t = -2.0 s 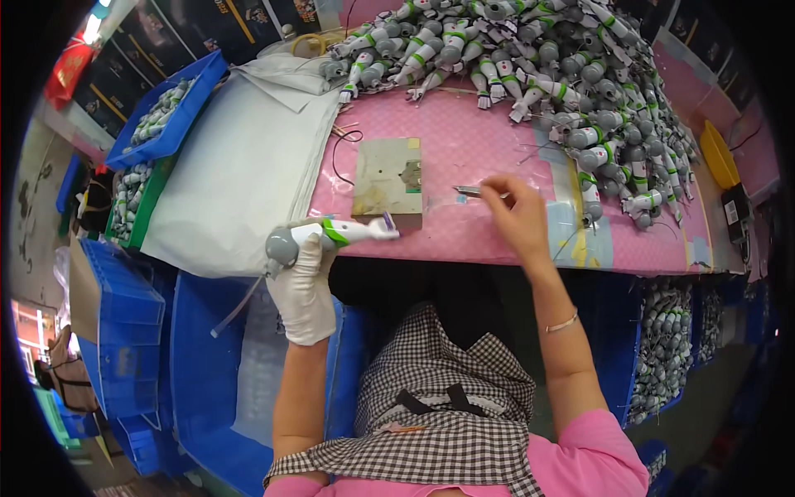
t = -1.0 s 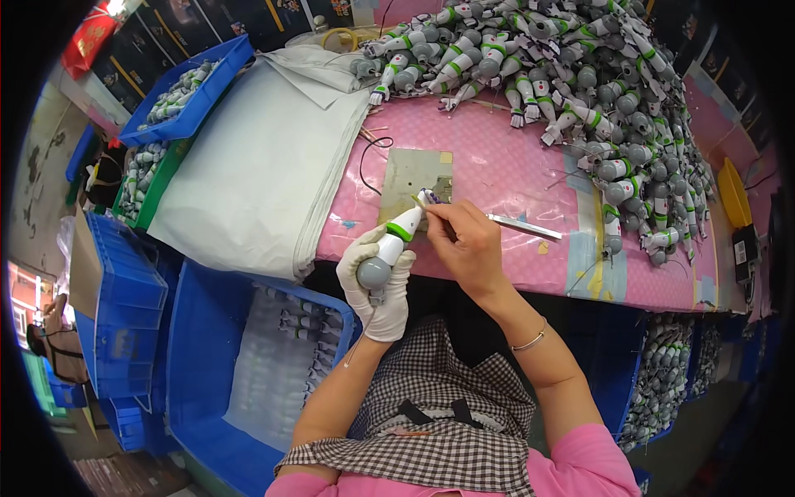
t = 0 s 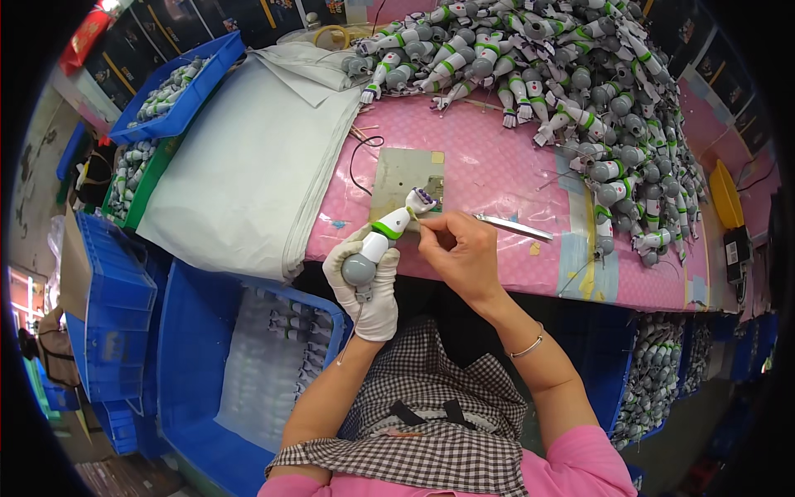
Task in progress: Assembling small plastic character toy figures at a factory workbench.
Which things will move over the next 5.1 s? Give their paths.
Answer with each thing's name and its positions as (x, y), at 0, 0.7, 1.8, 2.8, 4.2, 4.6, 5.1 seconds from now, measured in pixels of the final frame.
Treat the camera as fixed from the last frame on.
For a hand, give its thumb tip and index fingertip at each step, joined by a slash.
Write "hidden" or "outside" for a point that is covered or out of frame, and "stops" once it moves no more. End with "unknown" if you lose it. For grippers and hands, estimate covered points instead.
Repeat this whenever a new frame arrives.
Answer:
white and green toy arm with gray ball joint: (383, 234) (377, 234) (382, 267) (397, 248) (292, 337) hidden hidden
white and green toy arm with gray ball joint: (584, 118) (584, 118) (584, 118) (584, 118) hidden (582, 117) (525, 112)
thin wooden swab stick: (415, 219) (411, 220) hidden hidden hidden (514, 210) (514, 210)
left hand: (396, 255)/(355, 245) (381, 249)/(349, 246) (340, 215)/(419, 209) (414, 233)/(413, 223) (291, 355)/(293, 349) (290, 349)/(289, 340) (283, 286)/(276, 272)
right hand: (423, 231)/(425, 227) (416, 234)/(420, 231) (487, 205)/(477, 201) (452, 199)/(454, 199) (581, 226)/(577, 222) (594, 131)/(593, 124) (535, 154)/(541, 140)

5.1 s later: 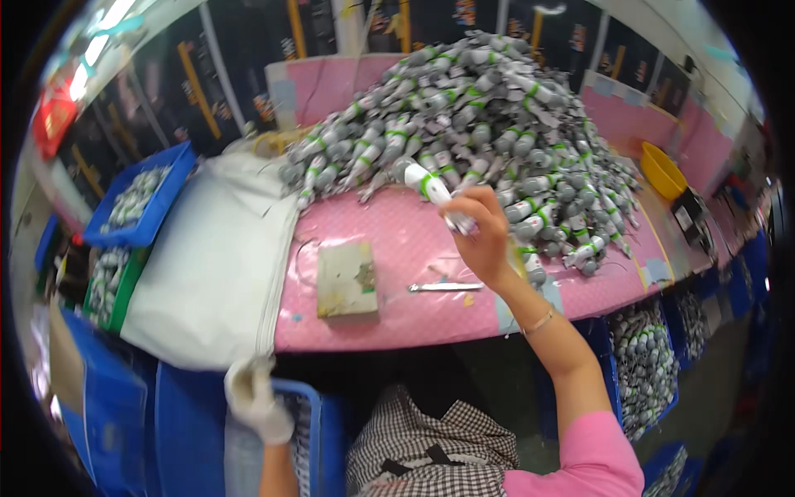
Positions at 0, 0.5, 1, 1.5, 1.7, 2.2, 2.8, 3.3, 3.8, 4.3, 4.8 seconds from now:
white and green toy arm with gray ball joint: (431, 188) (376, 279) (351, 298) (369, 353) (371, 363) (352, 327) (358, 321) (208, 416) (270, 450) hidden hidden
left hand: (263, 366)/(255, 355) (338, 262)/(341, 242) (311, 275)/(351, 261) (333, 313)/(387, 316) (339, 325)/(387, 329) (354, 306)/(365, 303) (352, 295)/(365, 295) (224, 418)/(213, 406) (288, 453)/(291, 451) (285, 435)/(287, 434) (337, 306)/(359, 305)
right hand: (451, 219)/(450, 206) (437, 305)/(412, 277) (397, 347)/(381, 335) (410, 254)/(396, 252) (417, 259)/(406, 256) (388, 269)/(388, 278) (387, 266)/(389, 283) (523, 225)/(523, 206) (572, 199)/(567, 181) (602, 175)/(587, 165) (375, 288)/(343, 320)

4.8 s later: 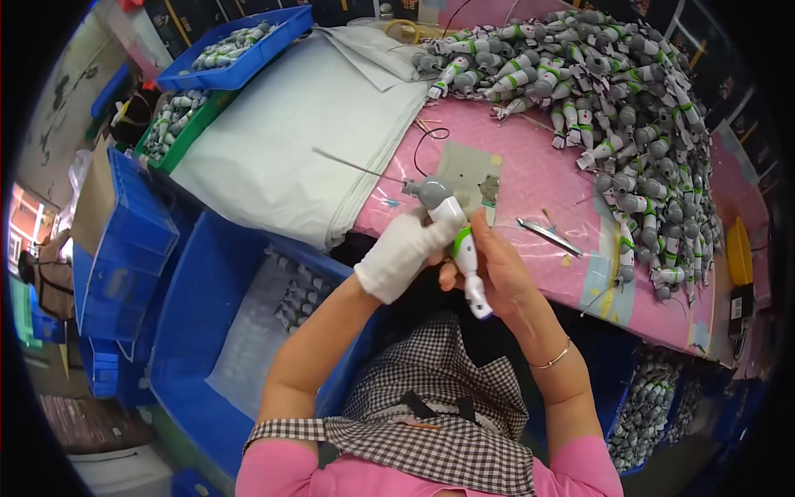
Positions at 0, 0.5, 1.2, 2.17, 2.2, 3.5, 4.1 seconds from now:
white and green toy arm with gray ball joint: (460, 239) (450, 214) (455, 221) (453, 226) (454, 226) (436, 200) (441, 207)
thin wooden swab stick: (549, 219) (549, 219) (500, 212) (471, 219) (470, 222) (467, 226) (452, 228)
left hand: (449, 210)/(463, 219) (418, 187)/(438, 181) (470, 241)/(456, 202) (466, 246)/(453, 208) (466, 246)/(453, 209) (448, 170)/(442, 163) (454, 176)/(444, 163)
right hand: (489, 209)/(437, 230) (509, 266)/(481, 233) (512, 218)/(513, 213) (474, 240)/(475, 229) (475, 239)/(476, 228) (487, 234)/(484, 222) (464, 237)/(459, 226)

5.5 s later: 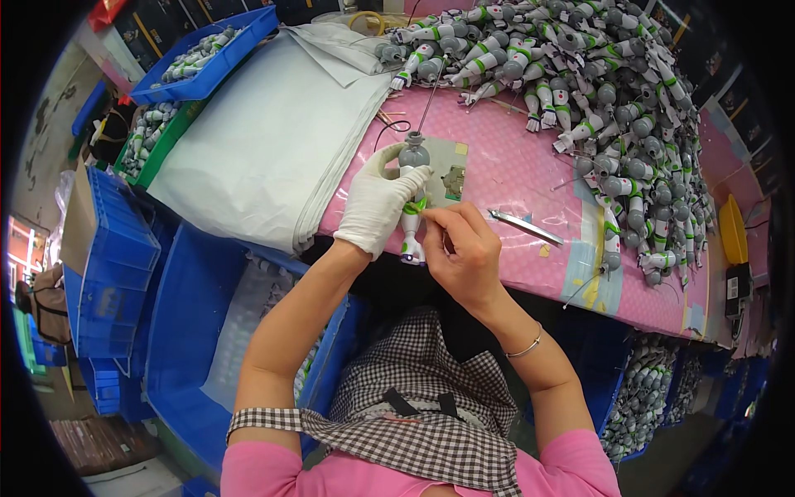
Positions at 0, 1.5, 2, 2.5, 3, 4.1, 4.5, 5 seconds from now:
white and green toy arm with gray ball joint: (414, 201) (411, 205) (410, 204) (410, 202) (409, 206) (366, 207) (374, 230) (410, 250)
thin wooden swab stick: (420, 215) (421, 220) (416, 222) (421, 215) (413, 224) (516, 201) hidden hidden
left hand: (424, 168)/(410, 150) (423, 168)/(408, 150) (425, 171)/(411, 151) (424, 173)/(412, 152) (424, 174)/(411, 152) (319, 156)/(395, 148) (338, 168)/(424, 164) (386, 184)/(470, 197)
right hand: (432, 223)/(429, 213) (439, 230)/(431, 220) (436, 229)/(429, 221) (436, 230)/(429, 220) (434, 235)/(427, 222) (528, 203)/(530, 197) (484, 204)/(477, 208) (502, 158)/(486, 147)

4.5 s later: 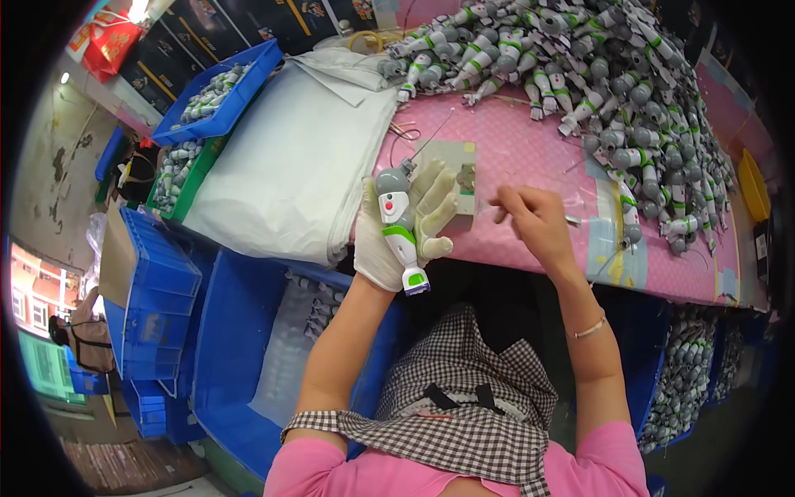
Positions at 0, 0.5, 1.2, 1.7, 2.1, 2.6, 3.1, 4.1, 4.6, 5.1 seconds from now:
white and green toy arm with gray ball joint: (399, 230) (434, 245) (443, 279) (439, 234) (438, 230) (439, 234) (412, 234) hidden hidden hidden
white and green toy arm with gray ball joint: (415, 72) (415, 72) (415, 72) (415, 72) (415, 72) (415, 72) (415, 72) (415, 72) (415, 72) (485, 123)
left hand: (360, 179)/(435, 165) (405, 188)/(482, 189) (465, 259)/(469, 257) (453, 209)/(455, 207) (452, 199)/(463, 207) (449, 202)/(464, 211) (409, 203)/(435, 208) (433, 64)/(419, 64) (415, 65)/(414, 74) (462, 115)/(472, 109)
right hand: (498, 194)/(493, 200) (507, 148)/(492, 141) (487, 183)/(482, 188) (484, 185)/(485, 195) (479, 186)/(485, 194) (484, 191)/(488, 199) (525, 173)/(517, 175) (546, 246)/(543, 249) (544, 236)/(542, 239) (545, 222)/(540, 223)

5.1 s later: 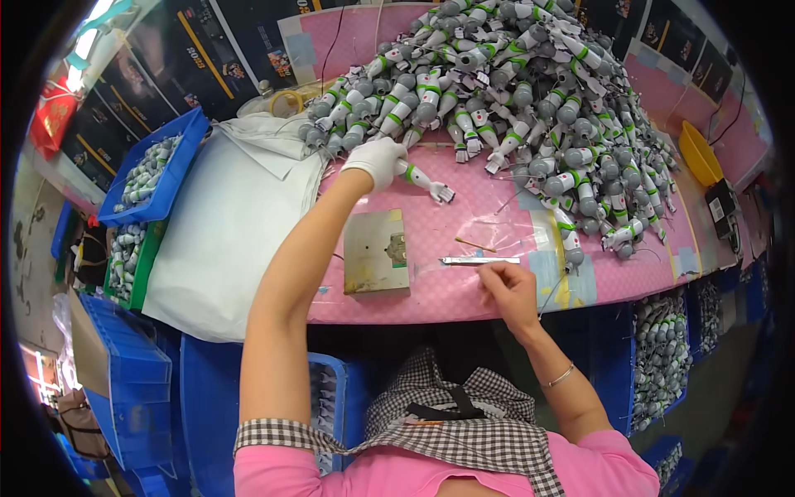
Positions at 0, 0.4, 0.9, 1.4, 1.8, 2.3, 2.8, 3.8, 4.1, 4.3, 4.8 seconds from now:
white and green toy arm with gray ball joint: (414, 175) (402, 204) (397, 244) (390, 321) (397, 342) (385, 307) (381, 304) (321, 336) (253, 408) (303, 442) (302, 392)
white and green toy arm with gray ball joint: hidden hidden hidden hidden hidden hidden hidden hidden hidden (466, 131) (527, 170)
left hand: (389, 172)/(399, 163) (383, 217)/(397, 186) (327, 239)/(341, 221) (355, 282)/(406, 285) (398, 317)/(419, 314) (397, 296)/(400, 290) (380, 277)/(396, 279) (310, 322)/(325, 311) (259, 403)/(254, 408) (310, 438)/(305, 436) (309, 403)/(312, 396)
right hand: (485, 270)/(480, 271) (469, 232)/(439, 211) (425, 309)/(419, 284) (445, 229)/(433, 219) (433, 247)/(422, 245) (421, 252)/(421, 247) (418, 248)/(420, 262) (413, 147)/(412, 150) (428, 145)/(446, 138) (470, 147)/(486, 150) (546, 185)/(538, 160)

